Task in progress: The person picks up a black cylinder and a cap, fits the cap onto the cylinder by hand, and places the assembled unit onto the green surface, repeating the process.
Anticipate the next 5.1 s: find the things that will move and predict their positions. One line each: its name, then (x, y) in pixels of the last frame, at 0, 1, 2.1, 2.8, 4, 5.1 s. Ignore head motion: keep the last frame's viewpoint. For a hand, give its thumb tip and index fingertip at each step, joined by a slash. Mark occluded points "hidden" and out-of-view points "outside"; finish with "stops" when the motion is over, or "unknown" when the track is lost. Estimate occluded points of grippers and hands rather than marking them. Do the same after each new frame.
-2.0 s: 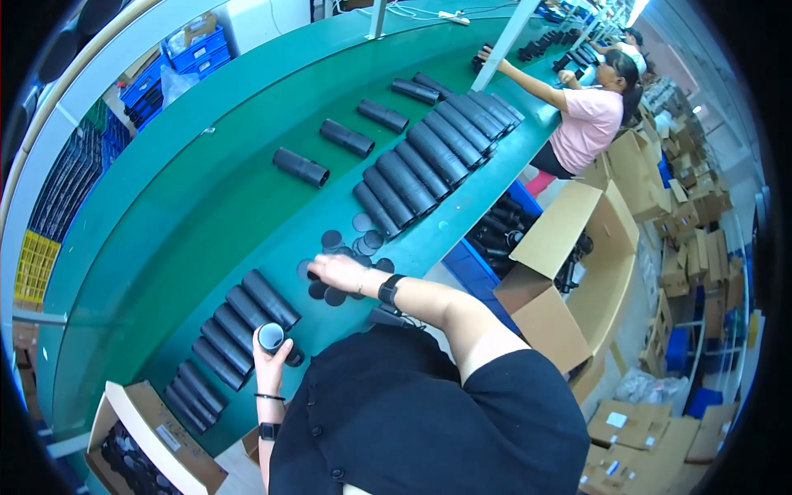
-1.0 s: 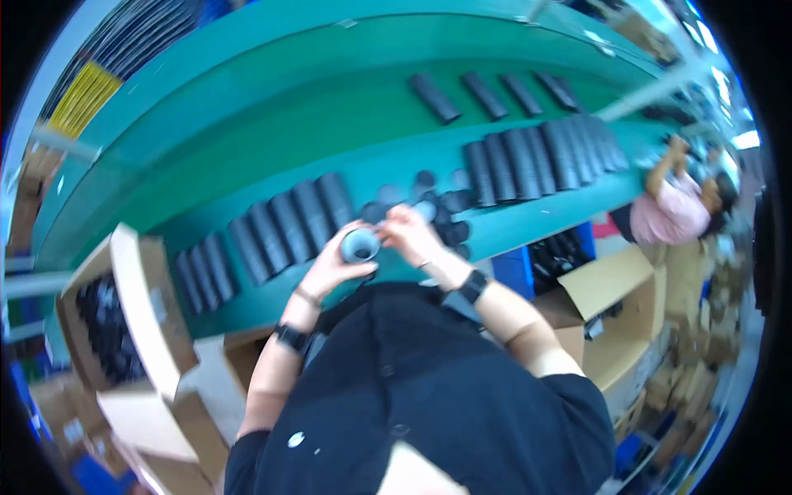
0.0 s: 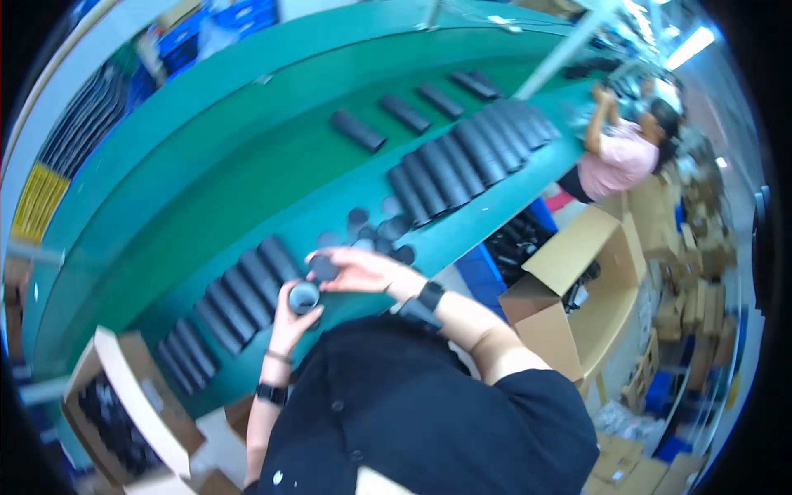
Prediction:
black cylinder: (303, 301) (297, 307) (293, 301) (305, 302) (322, 143) (320, 155)
black cylinder: (281, 260) (281, 260) (281, 260) (281, 260) (296, 264) (310, 277)
round black cap: (324, 266) (317, 285) (318, 281) (300, 303) hidden hidden
left hand: (322, 309)/(303, 283) (338, 300)/(314, 272) (330, 287)/(321, 273) (317, 304)/(293, 271) (284, 242)/(272, 234) (325, 290)/(308, 262)
right hand: (334, 255)/(311, 257) (332, 297)/(311, 275) (329, 299)/(310, 279) (304, 298)/(292, 293) (337, 185)/(329, 165) (345, 233)/(320, 232)

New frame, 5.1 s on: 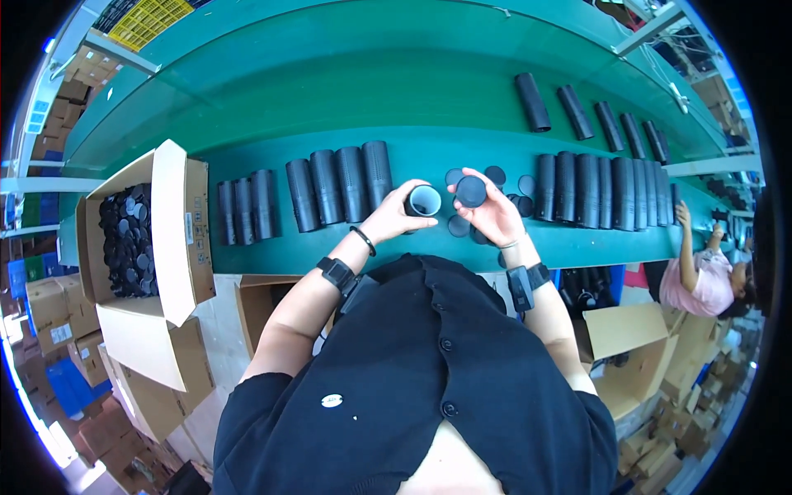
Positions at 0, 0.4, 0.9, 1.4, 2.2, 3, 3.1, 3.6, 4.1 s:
round black cap: (470, 191) (442, 199) (443, 203) (441, 201) (437, 200) (434, 208) (433, 208) (433, 202) (440, 202)
left hand: (434, 225)/(430, 190) (448, 225)/(441, 184) (448, 230)/(447, 187) (452, 224)/(444, 187) (451, 214)/(444, 186) (444, 218)/(439, 185) (444, 221)/(438, 184) (443, 221)/(442, 190) (450, 223)/(446, 190)
right hand: (491, 185)/(464, 170) (448, 218)/(443, 184) (450, 223)/(442, 192) (450, 221)/(440, 193) (449, 219)/(438, 192) (442, 206)/(434, 191) (439, 205)/(430, 196) (444, 206)/(433, 181) (452, 224)/(432, 188)

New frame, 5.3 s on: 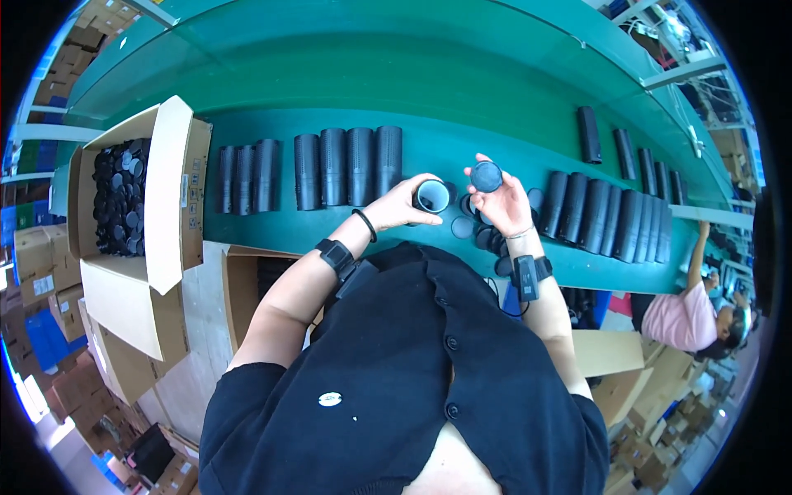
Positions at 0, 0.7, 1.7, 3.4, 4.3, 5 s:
black cylinder: (428, 199) (432, 214) (438, 210) (439, 209) (532, 105) (569, 117)
black cylinder: (389, 161) (389, 161) (389, 161) (389, 161) (387, 167) (390, 181)
round black cap: (486, 177) (464, 197) (448, 205) (441, 206) hidden hidden
left hand: (441, 224)/(443, 186) (443, 234)/(455, 198) (454, 238)/(453, 189) (453, 223)/(449, 181) (396, 139)/(386, 125) (407, 178)/(400, 151)
right hand: (506, 170)/(477, 155) (488, 194)/(462, 173) (457, 226)/(450, 194) (447, 205)/(436, 192) (523, 130)/(549, 116) (452, 208)/(443, 180)

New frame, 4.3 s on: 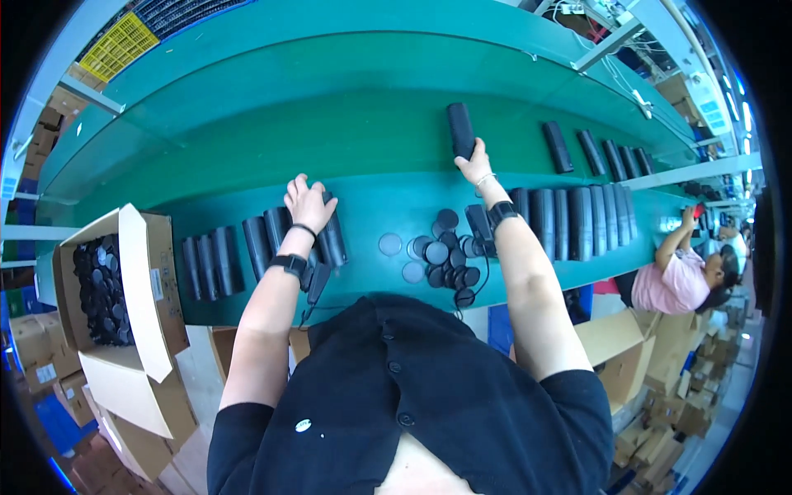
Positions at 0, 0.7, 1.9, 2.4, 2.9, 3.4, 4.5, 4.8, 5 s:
black cylinder: (460, 130) (511, 127) stops
black cylinder: (332, 230) (329, 250) (355, 267) (349, 273) (344, 277) (340, 280) (371, 273) (384, 269) (390, 245)
round black cap: (390, 244) (394, 243) (371, 258) (376, 253) (373, 253) (369, 254) hidden hidden hidden
left hand: (334, 203)/(322, 191) (344, 243)/(333, 218) (382, 276)/(378, 234) (390, 271)/(381, 235) unknown
right hand: (456, 158)/(480, 135) (402, 254)/(387, 230) (388, 270)/(372, 239) (392, 267)/(371, 244) (390, 266)/(372, 243) (383, 270)/(368, 246) (359, 276)/(353, 242) (366, 280)/(359, 239) (370, 267)/(364, 228)

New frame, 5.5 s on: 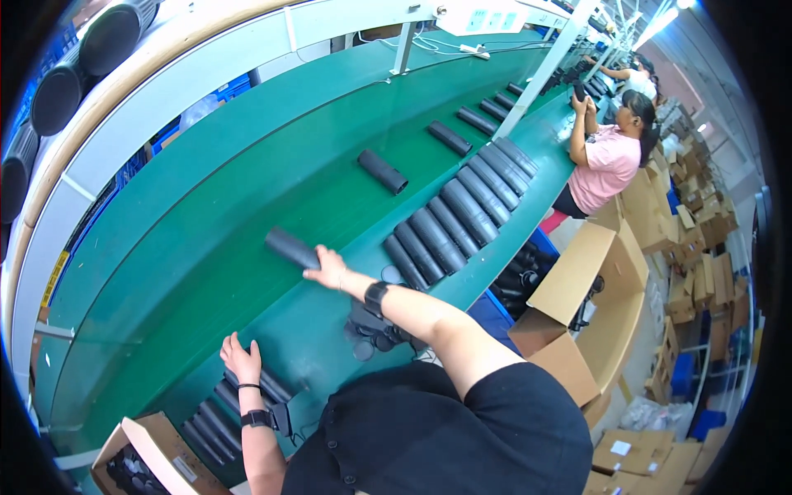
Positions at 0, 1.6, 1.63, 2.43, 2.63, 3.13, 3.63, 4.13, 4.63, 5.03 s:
black cylinder: (295, 249) (352, 236) stops
black cylinder: (272, 386) (288, 378) (288, 378) (297, 373) (310, 376) (312, 376) (297, 369) stops
round black cap: hidden (345, 309) (345, 309) (335, 320) (329, 338) (304, 345) (326, 337) (326, 342) (315, 353) (301, 360)
left hand: (254, 341)/(235, 331) (291, 371)/(267, 355) (290, 371)/(268, 356) (315, 373)/(294, 353) (327, 382)/(311, 353) (315, 372)/(305, 346) (308, 365)/(289, 344) (302, 370)/(281, 347) (306, 368)/(281, 349) (310, 370)/(286, 350)
right hand: (306, 276)/(316, 249) (344, 320)/(333, 301) (343, 320)/(334, 299) (341, 298)/(317, 307) (322, 314)/(311, 335) (317, 355)/(293, 330) (334, 328)/(311, 322) (332, 330)/(311, 327) (324, 359)/(300, 345) (304, 354)/(287, 349)

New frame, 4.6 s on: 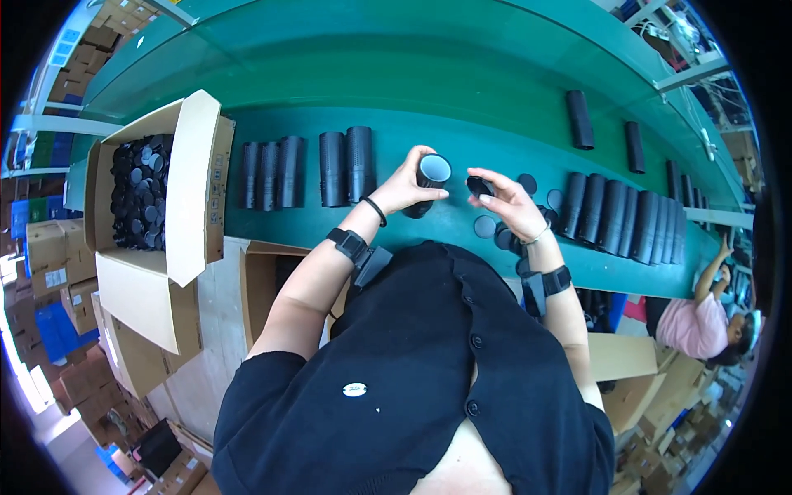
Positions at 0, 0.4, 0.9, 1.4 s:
black cylinder: (426, 187) (428, 183) (443, 190) (441, 190)
round black cap: (479, 187) (468, 179) (456, 184) (457, 183)
left hand: (447, 192)/(437, 157) (446, 197)/(440, 162) (456, 211)/(455, 167) (457, 207)/(457, 165)
right hand: (484, 199)/(471, 169) (482, 177)/(461, 160) (458, 201)/(454, 166) (458, 203)/(456, 168)

